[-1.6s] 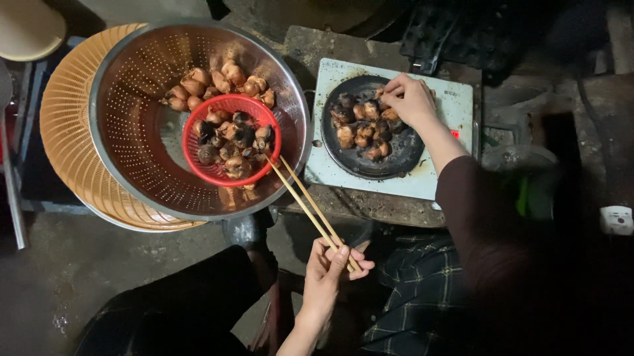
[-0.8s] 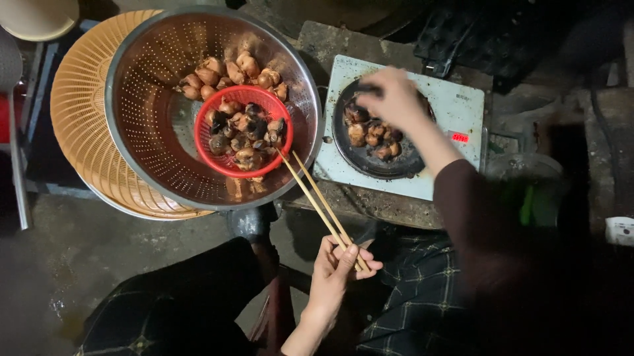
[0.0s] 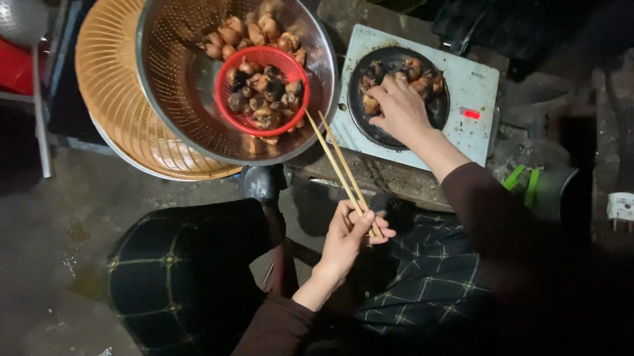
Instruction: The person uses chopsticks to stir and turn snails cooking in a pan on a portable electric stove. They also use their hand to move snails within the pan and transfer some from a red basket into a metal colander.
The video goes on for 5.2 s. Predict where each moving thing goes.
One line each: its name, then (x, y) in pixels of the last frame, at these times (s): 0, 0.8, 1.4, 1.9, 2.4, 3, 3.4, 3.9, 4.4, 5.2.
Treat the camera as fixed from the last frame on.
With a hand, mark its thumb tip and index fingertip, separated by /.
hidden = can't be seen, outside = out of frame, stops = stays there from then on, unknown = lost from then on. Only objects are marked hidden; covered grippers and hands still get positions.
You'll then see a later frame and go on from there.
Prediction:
pair of wooden chopsticks: (346, 175) (417, 136) (405, 136) (452, 110) (390, 141) (516, 102) (527, 118) (513, 122) (515, 112) (491, 105)
round light brown snail: (371, 103) (371, 103) (372, 98) (350, 109) (352, 106) (426, 71) (435, 104) (423, 115) stops
left hand: (370, 215)/(367, 209) (374, 207)/(386, 201) (377, 212)/(381, 203) (377, 211)/(381, 204) (375, 211)/(378, 203) (376, 214)/(379, 206) (383, 216)/(386, 210) (387, 214)/(390, 209) (385, 214)/(388, 209) (380, 214)/(384, 207)
right hand: (372, 122)/(370, 95) (396, 130)/(399, 135) (382, 132)/(383, 133) (450, 89)/(436, 102) (366, 132)/(367, 134) (533, 79)/(508, 91) (540, 94)/(513, 108) (522, 100)/(504, 114) (512, 90)/(496, 101) (487, 79)/(473, 96)

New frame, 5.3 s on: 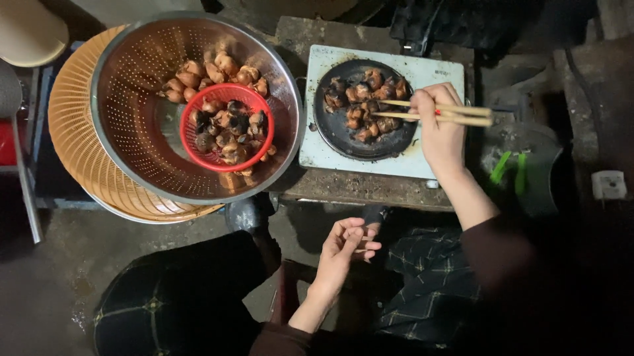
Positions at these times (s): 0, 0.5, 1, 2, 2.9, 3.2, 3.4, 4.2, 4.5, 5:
pair of wooden chopsticks: (435, 113) (334, 187) (309, 176) (309, 180) (323, 188) (370, 176) (425, 125) (417, 114) (400, 124) (375, 153)
left hand: (358, 231)/(360, 223) (353, 225)/(363, 219) (333, 218)/(342, 219) (331, 219)/(340, 220) (337, 217)/(348, 217) (336, 225)/(374, 221) (339, 224)/(365, 217) (353, 229)/(369, 221) stops
right hand: (419, 89)/(414, 106) (316, 185)/(313, 181) (360, 125)/(358, 98) (348, 125)/(351, 101) (306, 170)/(313, 156) (339, 163)/(342, 154) (402, 109)/(396, 105) (398, 99)/(392, 107) (375, 116)/(376, 112) (346, 148)/(349, 139)

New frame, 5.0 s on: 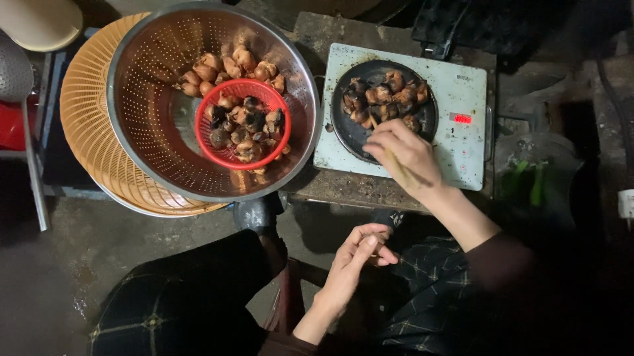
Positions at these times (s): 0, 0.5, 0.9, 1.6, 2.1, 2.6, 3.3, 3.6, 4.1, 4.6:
pair of wooden chopsticks: (395, 158) (412, 145) (442, 113) (405, 90) (432, 76) (394, 90) (388, 94) (389, 95) (399, 77) (437, 83)
left hand: (372, 237)/(387, 231) (373, 239)/(387, 232) (373, 239)/(387, 232) (360, 236)/(374, 228) (359, 236)/(374, 228) (346, 231)/(359, 224) (344, 229)/(358, 220) (347, 229)/(361, 221) (350, 230)/(364, 223) (354, 230)/(367, 224)
right hand: (366, 152)/(369, 142) (383, 134)/(384, 133) (423, 94)/(413, 105) (384, 73)/(379, 84) (407, 57)/(401, 73) (348, 104)/(355, 74) (347, 111)/(354, 82) (354, 108)/(352, 85) (359, 76)/(370, 68) (424, 57)/(409, 86)

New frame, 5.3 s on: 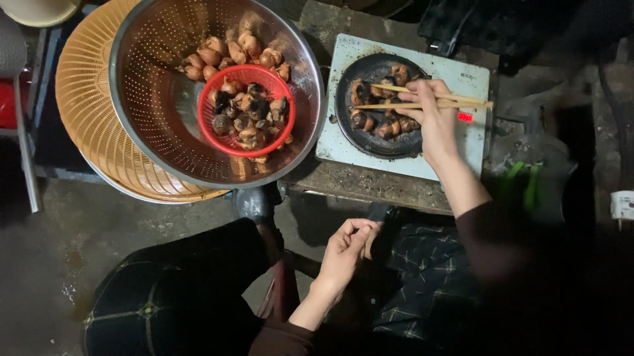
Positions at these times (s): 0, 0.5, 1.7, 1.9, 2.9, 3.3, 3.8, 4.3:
pair of wooden chopsticks: (426, 100) (443, 100) (459, 106) (453, 101) (467, 81) (482, 86) (468, 96) (357, 172)
left hand: (367, 227)/(376, 228) (366, 230)/(374, 227) (369, 227)/(375, 229) (367, 226)/(374, 228) (361, 221)/(368, 223) (364, 223)/(371, 224) (368, 224)/(375, 224) (360, 211)/(374, 216)
right hand: (419, 84)/(412, 85) (444, 79)/(429, 92) (447, 87)/(439, 94) (442, 83)/(432, 95) (465, 61)/(455, 71) (474, 65)/(464, 76) (452, 77)/(444, 89) (335, 171)/(335, 168)

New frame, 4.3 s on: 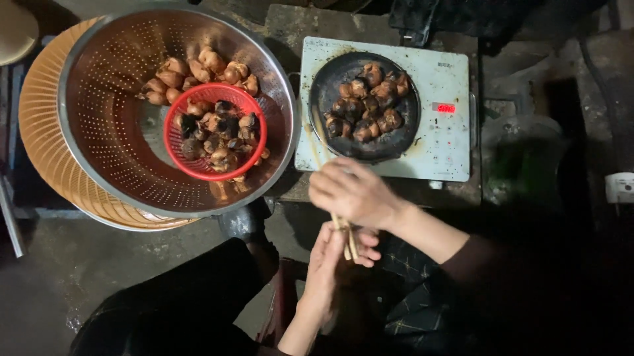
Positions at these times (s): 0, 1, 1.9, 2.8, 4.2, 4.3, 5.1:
pair of wooden chopsticks: (333, 188) (320, 189) (324, 188) (439, 126) (469, 88) (469, 84) (386, 76)
left hand: (339, 231)/(355, 231) (337, 234)/(345, 235) (342, 233)/(350, 236) (356, 254)/(379, 243) (349, 237)/(365, 233) (348, 237)/(365, 231) (330, 231)/(346, 226)
right hand: (310, 190)/(309, 187) (373, 116)/(372, 95) (446, 53)/(458, 52) (407, 108)/(407, 112) (477, 59)/(459, 78) (478, 57)/(461, 76) (372, 53)/(365, 70)

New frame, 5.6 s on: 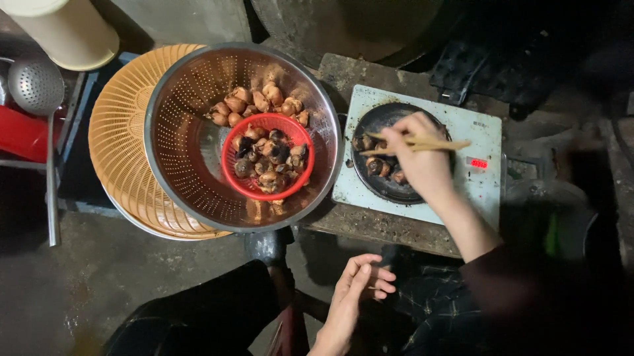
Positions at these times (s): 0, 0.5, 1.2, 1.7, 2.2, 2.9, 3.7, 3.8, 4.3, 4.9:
pair of wooden chopsticks: (416, 145) (423, 139) (462, 131) (456, 129) (417, 117) (437, 127) (521, 147) (524, 152) (500, 154) (523, 150)
small charred brown snail: (365, 143) (365, 136) (377, 134) (367, 126) (349, 119) (371, 131) (382, 131) stops
left hand: (367, 262)/(381, 260) (370, 267)/(383, 264) (372, 267)/(386, 265) (373, 269)/(387, 265) (364, 266)/(379, 262) (370, 267)/(384, 264) (387, 272)/(399, 269) (391, 273)/(404, 272) stops
right hand: (386, 132)/(390, 139) (405, 123)/(401, 130) (453, 110)/(444, 124) (432, 109)/(431, 119) (403, 99)/(398, 104) (423, 109)/(419, 118) (499, 123)/(489, 135) (495, 130)/(494, 141) (476, 137)/(474, 149) (498, 128)/(494, 140)

